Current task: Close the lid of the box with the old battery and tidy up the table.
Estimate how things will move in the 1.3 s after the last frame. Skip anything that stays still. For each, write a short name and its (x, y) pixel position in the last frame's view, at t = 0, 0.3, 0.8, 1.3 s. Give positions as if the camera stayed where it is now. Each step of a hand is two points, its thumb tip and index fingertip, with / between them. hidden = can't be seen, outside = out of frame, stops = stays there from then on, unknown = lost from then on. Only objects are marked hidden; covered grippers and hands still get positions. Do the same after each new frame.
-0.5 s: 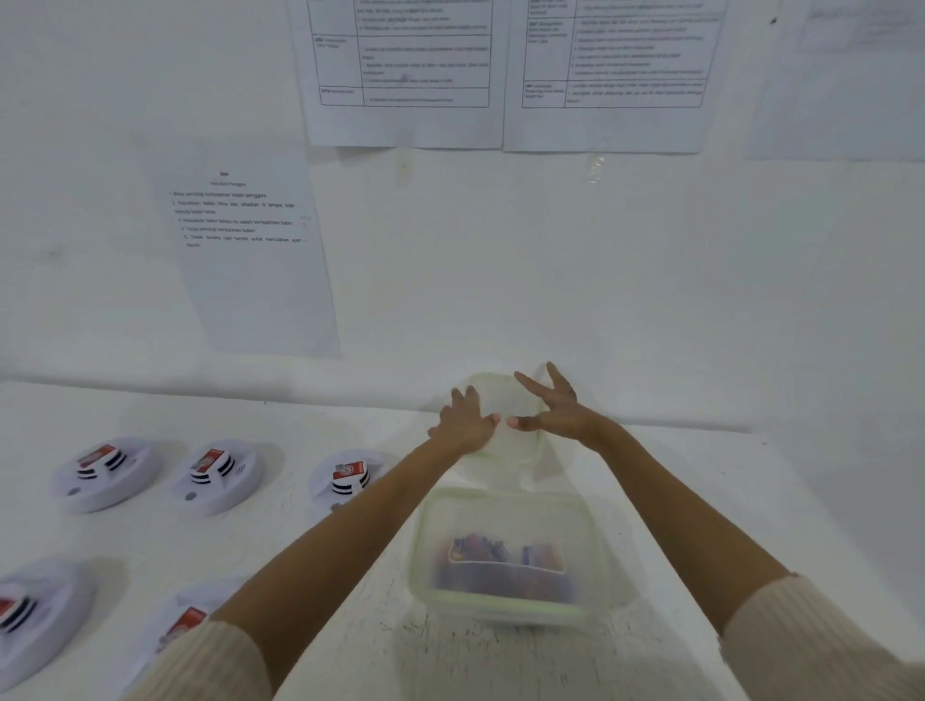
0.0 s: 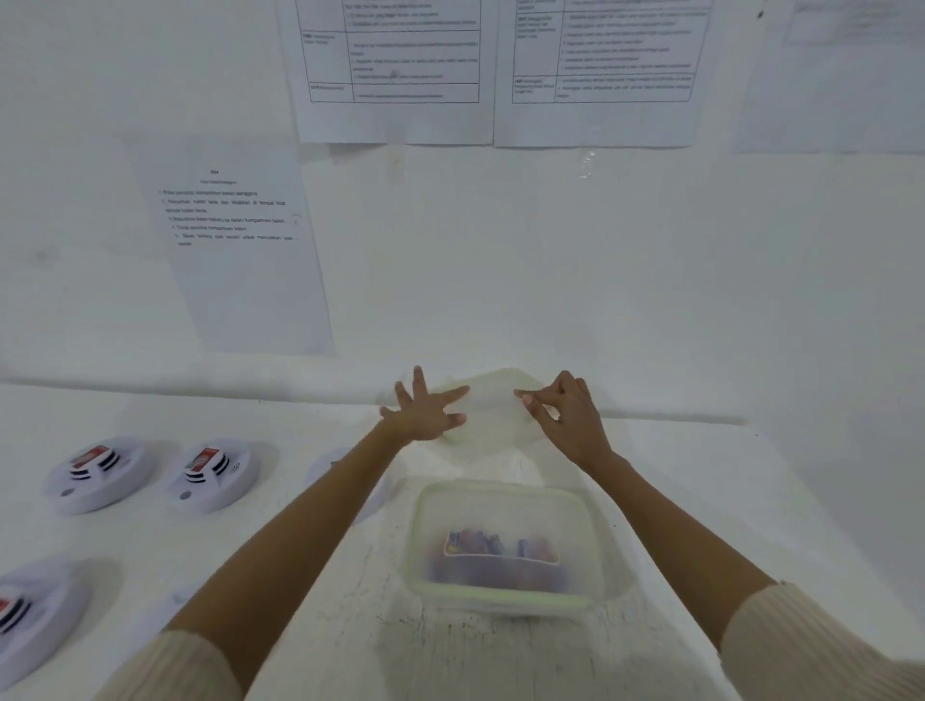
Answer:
translucent plastic box lid: (488, 415) (494, 413) (499, 430) (505, 453)
left hand: (463, 414)/(459, 382) (461, 394)/(444, 377) (472, 413)/(454, 386) (474, 443)/(456, 406)
right hand: (526, 395)/(519, 388) (525, 396)/(530, 378) (536, 420)/(542, 391) (545, 441)/(553, 416)

